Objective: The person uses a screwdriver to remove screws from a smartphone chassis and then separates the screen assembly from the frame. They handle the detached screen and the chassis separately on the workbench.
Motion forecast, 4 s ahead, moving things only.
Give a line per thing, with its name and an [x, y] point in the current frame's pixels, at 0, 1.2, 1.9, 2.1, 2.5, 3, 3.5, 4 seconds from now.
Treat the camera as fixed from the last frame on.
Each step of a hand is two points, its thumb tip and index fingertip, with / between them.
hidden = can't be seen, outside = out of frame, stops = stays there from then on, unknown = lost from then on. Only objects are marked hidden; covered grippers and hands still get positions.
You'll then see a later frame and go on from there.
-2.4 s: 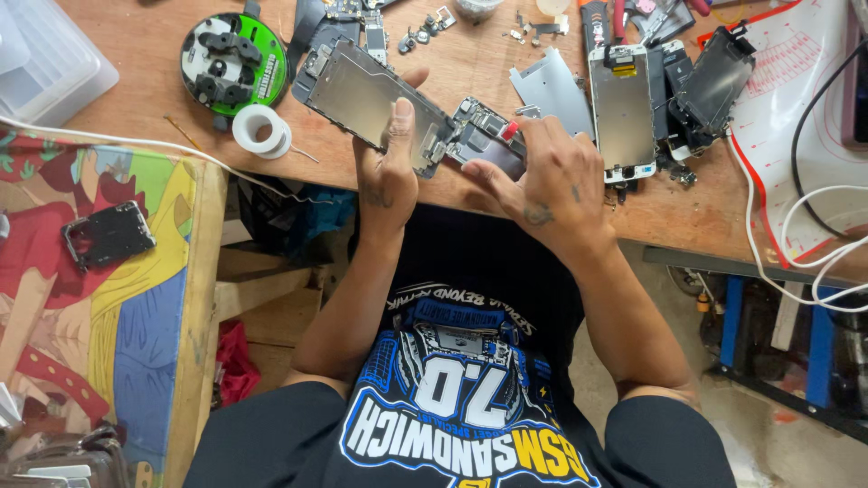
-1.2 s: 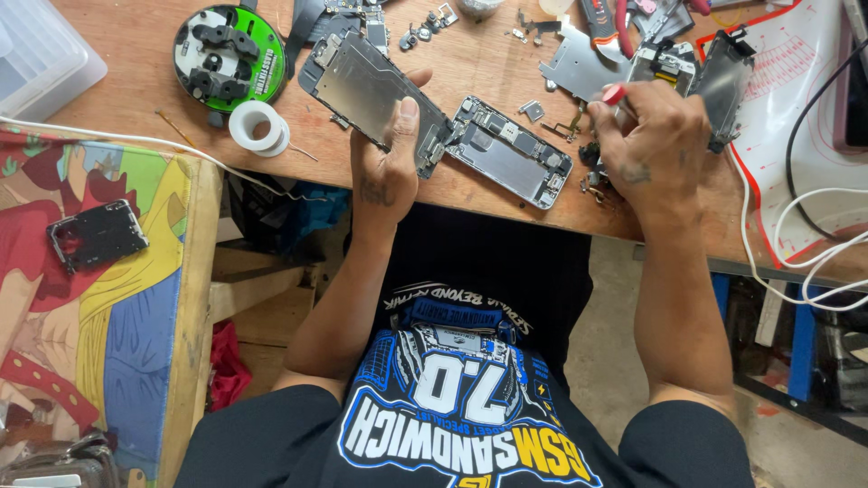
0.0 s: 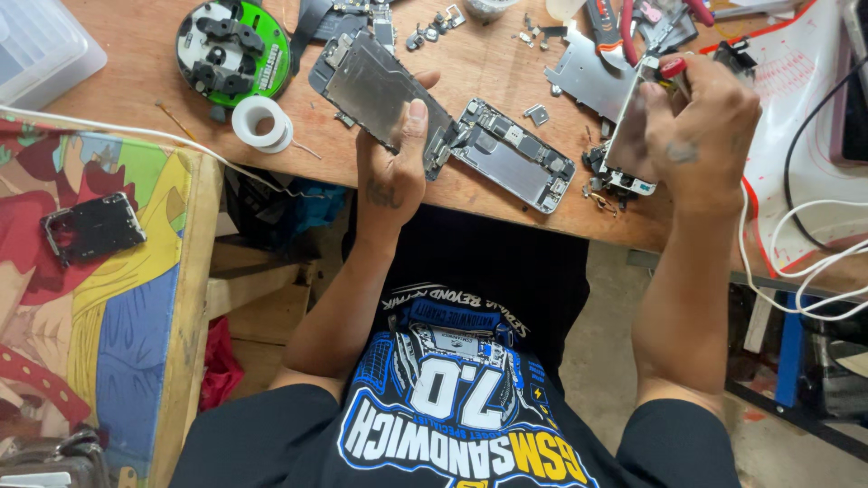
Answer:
black phone screen assembly with metal back: [385, 100] [376, 97] [385, 88] [382, 69] [387, 90] [368, 79] [379, 83] [367, 58]
open smartphone chassis: [513, 156] [513, 156] [483, 133] [483, 133] [484, 129] [462, 113] [462, 113] [447, 104]
red-capped precision screwdriver: [673, 72] [663, 88] [522, 135] [531, 128] [526, 130] [542, 144] [541, 137] [451, 176]
white-edged phone screen assembly: [636, 126] [664, 113] stops
left hand: [417, 104]/[434, 77] [401, 97]/[408, 66] [411, 99]/[412, 68] [394, 86]/[379, 56] [368, 83]/[370, 66] [345, 75]/[349, 45] [357, 82]/[349, 40] [343, 73]/[307, 6]
right hand: [648, 88]/[659, 80] [614, 114]/[649, 108] [459, 178]/[533, 148] [472, 167]/[538, 148] [483, 144]/[535, 150] [523, 151]/[537, 152] [511, 149]/[527, 139] [423, 180]/[437, 146]

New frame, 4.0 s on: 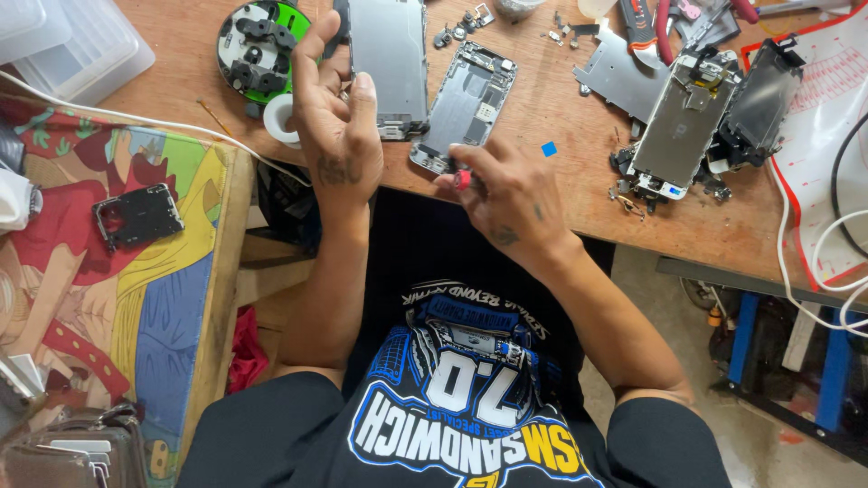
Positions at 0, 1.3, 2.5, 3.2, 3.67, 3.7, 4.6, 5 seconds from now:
black phone screen assembly with metal back: [388, 62] [478, 98] [456, 93] [461, 95] [484, 148] [485, 149] [492, 161] [496, 174]
open smartphone chassis: [464, 108] [420, 106] stops
red-capped precision screwdriver: [465, 179] [550, 205] [526, 190] [504, 202] [544, 102] [550, 89] [572, 74] [543, 91]
left hand: [364, 76]/[332, 12] [447, 110]/[475, 112] [455, 99]/[465, 122] [423, 54]/[429, 135] [460, 94]/[452, 158] [462, 96]/[451, 159] [472, 110]/[457, 170] [532, 174]/[514, 143]
right hand: [437, 182]/[452, 149] [520, 144]/[527, 152] [502, 157]/[509, 142] [471, 191]/[479, 162] [476, 120]/[553, 44] [483, 106]/[556, 39] [499, 88]/[537, 49] [493, 74]/[546, 108]

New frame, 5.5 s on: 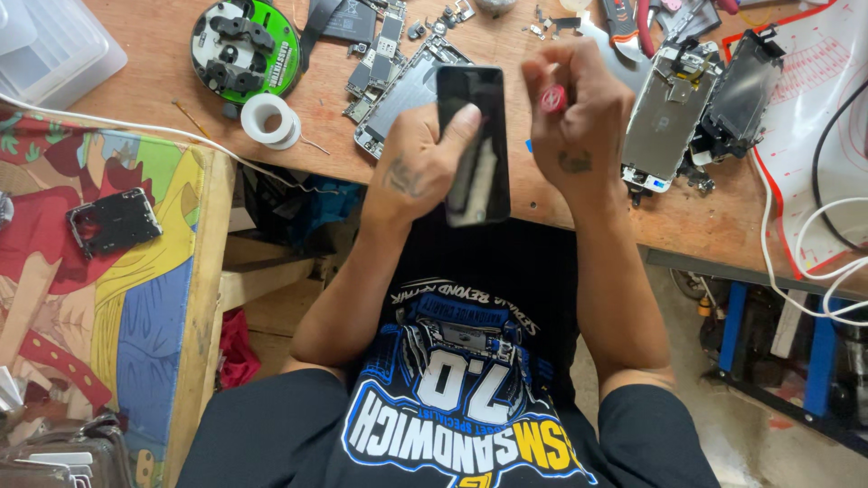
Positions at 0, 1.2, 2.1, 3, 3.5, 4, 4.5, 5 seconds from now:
black phone screen assembly with metal back: [473, 144] [511, 105] [513, 113] [500, 156] [508, 164] stops
open smartphone chassis: [407, 100] [433, 94] [391, 101] stops
red-capped precision screwdriver: [553, 99] [602, 101] [543, 147] [612, 86] [588, 71] [566, 69] [547, 61] [541, 59]
left hand: [473, 114]/[473, 148] [447, 137]/[419, 77] [467, 135]/[466, 91] [492, 127]/[476, 89] [499, 104]/[487, 99] [492, 100]/[493, 92] [500, 112]/[494, 98] [500, 108]/[493, 98]
right hand: [517, 73]/[536, 77] [551, 103]/[543, 90] [521, 125]/[533, 109] [601, 66]/[576, 80] [558, 70]/[595, 43] [534, 71]/[596, 19] [522, 68]/[566, 16] [507, 70]/[554, 8]

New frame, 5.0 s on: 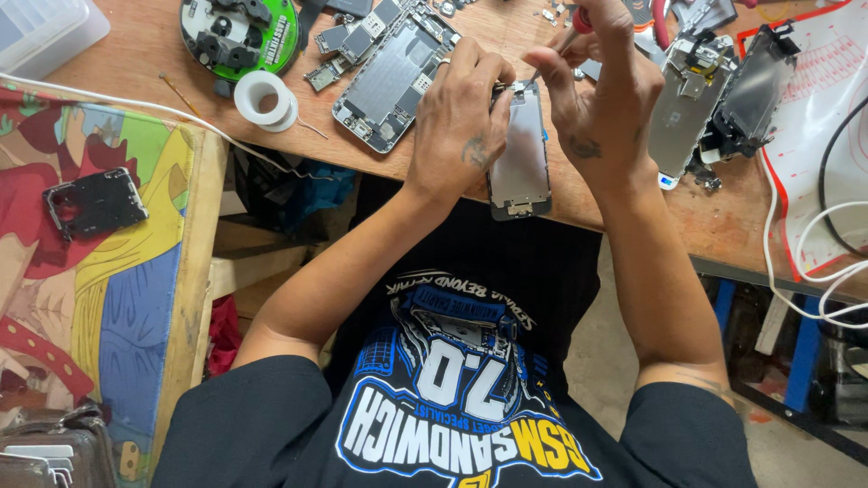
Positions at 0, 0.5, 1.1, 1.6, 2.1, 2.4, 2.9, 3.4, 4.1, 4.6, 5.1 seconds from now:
red-capped precision screwdriver: [566, 41] [573, 50] [571, 48] [569, 52] [572, 51] [574, 50] [586, 43] [605, 39] [605, 42] [621, 34] [589, 47]
left hand: [512, 92]/[505, 81] [512, 93]/[503, 82] [499, 80]/[503, 82] [506, 94]/[504, 81] [502, 92]/[505, 78] [504, 93]/[506, 78] [511, 96]/[510, 75] [530, 94]/[523, 79] [506, 80]/[522, 74] unknown
right hand: [527, 51]/outside [540, 58]/[586, 1] [569, 47]/outside [552, 56]/outside [565, 48]/outside [566, 43]/outside [579, 37]/outside [600, 35]/outside [605, 32]/outside [622, 25]/outside [582, 39]/outside

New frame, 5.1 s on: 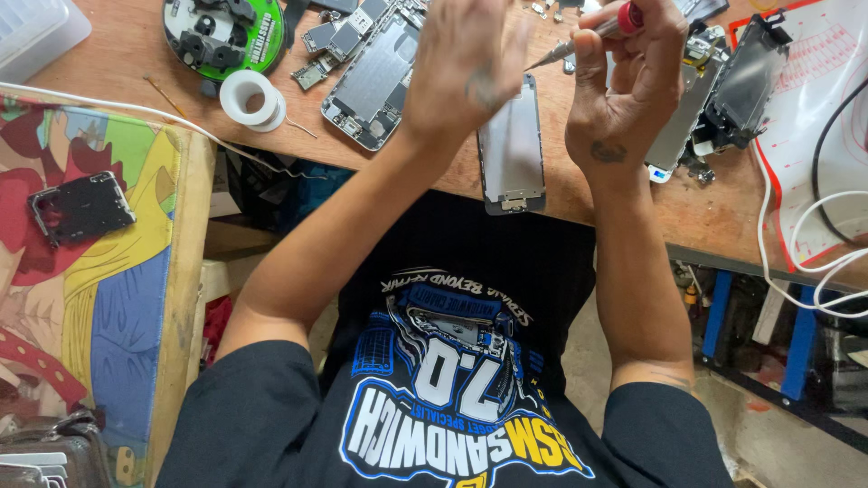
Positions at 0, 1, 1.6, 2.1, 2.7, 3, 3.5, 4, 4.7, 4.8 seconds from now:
red-capped precision screwdriver: [586, 41] [567, 48] [567, 54] [552, 44] [561, 43] [565, 40] [559, 38] [564, 37] stops
left hand: [520, 42]/outside [517, 102]/[525, 48] [520, 104]/[525, 53] [519, 105]/[526, 60] [520, 100]/[524, 51] [518, 103]/[521, 54] [517, 104]/[518, 62] [517, 103]/[516, 59] [517, 100]/[513, 63] [513, 95]/[510, 66]
right hand: [578, 33]/outside [557, 42]/outside [555, 44]/outside [522, 61]/outside [547, 50]/outside [548, 42]/outside [526, 62]/outside [542, 45]/outside [543, 44]/outside [542, 43]/[593, 1]

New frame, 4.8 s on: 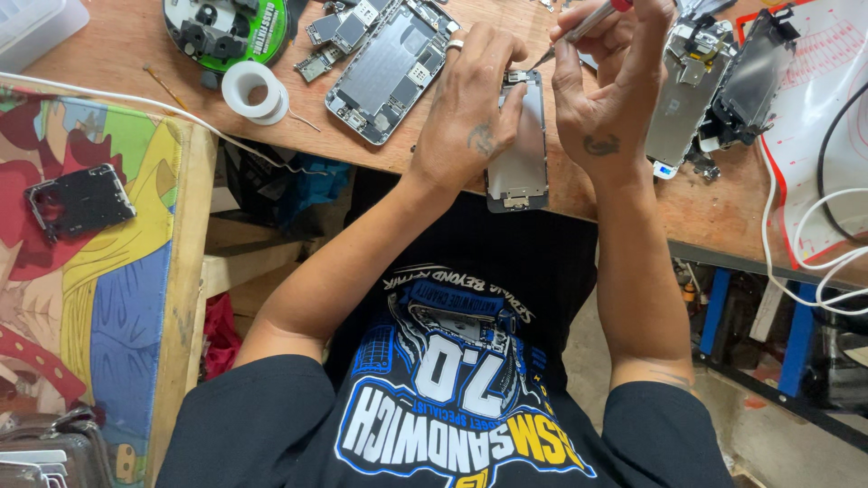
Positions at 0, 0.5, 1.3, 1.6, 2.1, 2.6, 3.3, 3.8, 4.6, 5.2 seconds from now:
red-capped precision screwdriver: [582, 30] [581, 32] [582, 30] [582, 30] [582, 30] [586, 29] [567, 22] [544, 41] [581, 21] outside
left hand: [521, 88]/[519, 58] [521, 87]/[517, 60] [528, 88]/[517, 63] [528, 88]/[518, 61] [528, 88]/[518, 63] [530, 88]/[518, 61] [513, 88]/[518, 49] [501, 83]/[505, 45] [507, 68]/[507, 56] [502, 55]/[514, 50]
right hand: [554, 34]/outside [555, 33]/outside [557, 30]/outside [555, 32]/outside [557, 31]/outside [559, 30]/outside [572, 40]/[567, 31] [539, 49]/[542, 41] outside outside

